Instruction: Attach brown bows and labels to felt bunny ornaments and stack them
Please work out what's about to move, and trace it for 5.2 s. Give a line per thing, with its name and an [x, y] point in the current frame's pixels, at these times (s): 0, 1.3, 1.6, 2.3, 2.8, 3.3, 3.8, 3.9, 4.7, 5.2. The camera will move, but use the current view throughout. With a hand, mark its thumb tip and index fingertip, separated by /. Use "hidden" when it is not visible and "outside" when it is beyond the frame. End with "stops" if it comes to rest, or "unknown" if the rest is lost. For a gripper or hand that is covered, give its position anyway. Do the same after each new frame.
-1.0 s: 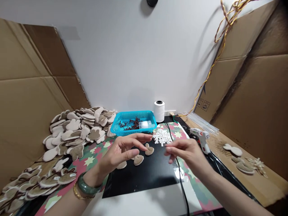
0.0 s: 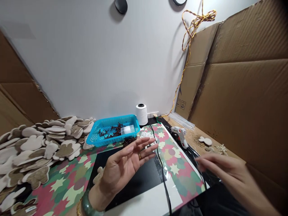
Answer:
white hot glue gun: [180, 135] [180, 135] [180, 135] [180, 135] [180, 135] [181, 135] [184, 134] [180, 136] [151, 145] [144, 144]
left hand: [133, 147]/[149, 139] [137, 164]/[140, 150] unknown

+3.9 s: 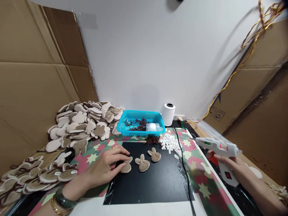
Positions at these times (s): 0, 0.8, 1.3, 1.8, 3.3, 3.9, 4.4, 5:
white hot glue gun: [223, 153] [184, 152] [174, 148] [173, 148] hidden [175, 159] [175, 158] [179, 158]
left hand: [123, 162]/[131, 163] [150, 170]/[160, 160] stops
right hand: [212, 153]/[208, 155] [179, 156]/[177, 164] [172, 154]/[172, 161] [171, 153]/[172, 162] unknown

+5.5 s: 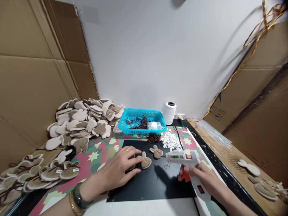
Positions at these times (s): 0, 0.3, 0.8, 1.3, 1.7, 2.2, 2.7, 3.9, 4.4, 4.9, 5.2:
white hot glue gun: [187, 160] [172, 157] [166, 157] [166, 156] [163, 159] [169, 163] [169, 164] [175, 160] [161, 161] [153, 160] [152, 159]
left hand: [139, 169]/[146, 162] [138, 180]/[148, 164] [137, 181]/[148, 166] [137, 182]/[147, 166] [137, 181]/[148, 166] [138, 180]/[148, 165] [138, 180]/[148, 164] [136, 178]/[147, 163] [120, 185]/[133, 168] [121, 189]/[133, 170] [121, 190]/[132, 172]
right hand: [183, 166]/[180, 176] [169, 163]/[169, 176] [164, 162]/[164, 173] [164, 162]/[164, 172] [164, 169]/[164, 175] [169, 173]/[169, 183] [167, 172]/[169, 182] [171, 166]/[168, 177] [157, 168]/[156, 175] [149, 166]/[150, 175] [148, 167]/[148, 174]

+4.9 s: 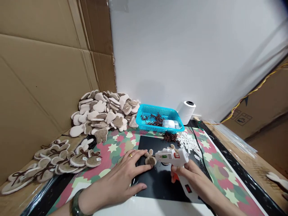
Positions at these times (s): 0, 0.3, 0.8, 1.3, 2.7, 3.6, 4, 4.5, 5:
white hot glue gun: [176, 159] [174, 158] [172, 157] [172, 158] [177, 166] [178, 164] [185, 167] [262, 159] [241, 159]
right hand: [173, 165]/[172, 173] [171, 166]/[170, 173] [170, 165]/[169, 171] [170, 164]/[169, 172] [174, 174]/[176, 187] [175, 173]/[176, 183] [184, 172]/[179, 185] [251, 158]/[245, 162] [231, 162]/[236, 163]

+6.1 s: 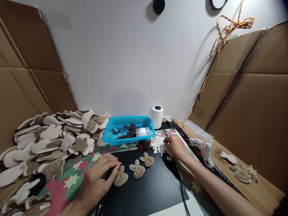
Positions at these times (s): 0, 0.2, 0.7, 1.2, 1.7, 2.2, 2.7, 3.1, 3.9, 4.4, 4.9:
small white label: hidden [166, 144] [160, 162] [159, 162] [162, 151] [152, 158] stops
small white label: hidden hidden hidden hidden hidden hidden hidden hidden hidden [166, 155] [143, 167]
left hand: [118, 166]/[120, 167] [118, 165]/[119, 167] [152, 162]/[154, 163] [154, 161]/[153, 167] [145, 163]/[148, 167] [147, 173]/[150, 167] [147, 173]/[151, 167] [148, 173]/[150, 167] [142, 165]/[147, 164] [139, 163]/[141, 168] [135, 178]/[140, 178]
right hand: [167, 143]/[164, 146] [163, 145]/[164, 145] [160, 160]/[160, 161] [158, 161]/[157, 159] [160, 150]/[162, 152] [155, 157]/[153, 159] [155, 154]/[152, 155] [155, 163]/[149, 165] [171, 158]/[171, 160] [169, 153]/[166, 156] [147, 165]/[143, 170]

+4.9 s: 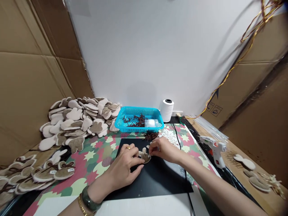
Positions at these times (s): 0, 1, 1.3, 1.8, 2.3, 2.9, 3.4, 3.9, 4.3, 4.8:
small white label: [174, 150] [174, 150] [174, 150] [174, 150] [174, 149] [172, 147] [161, 148] [145, 150] [132, 150] [135, 156]
left hand: [142, 163]/[146, 164] [141, 166]/[145, 164] [141, 166]/[145, 165] [140, 165]/[143, 165] [142, 162]/[146, 162] [141, 157]/[143, 161] [140, 155]/[143, 159] [134, 147]/[136, 149] [131, 151]/[129, 157] [122, 165]/[127, 167]
right hand: [153, 153]/[149, 157] [150, 152]/[148, 155] [150, 151]/[149, 154] [146, 164]/[146, 163] [177, 149]/[176, 150] [177, 149]/[174, 150] [177, 149]/[174, 150] [144, 149]/[147, 151] [133, 149]/[136, 152] [137, 155]/[138, 158]

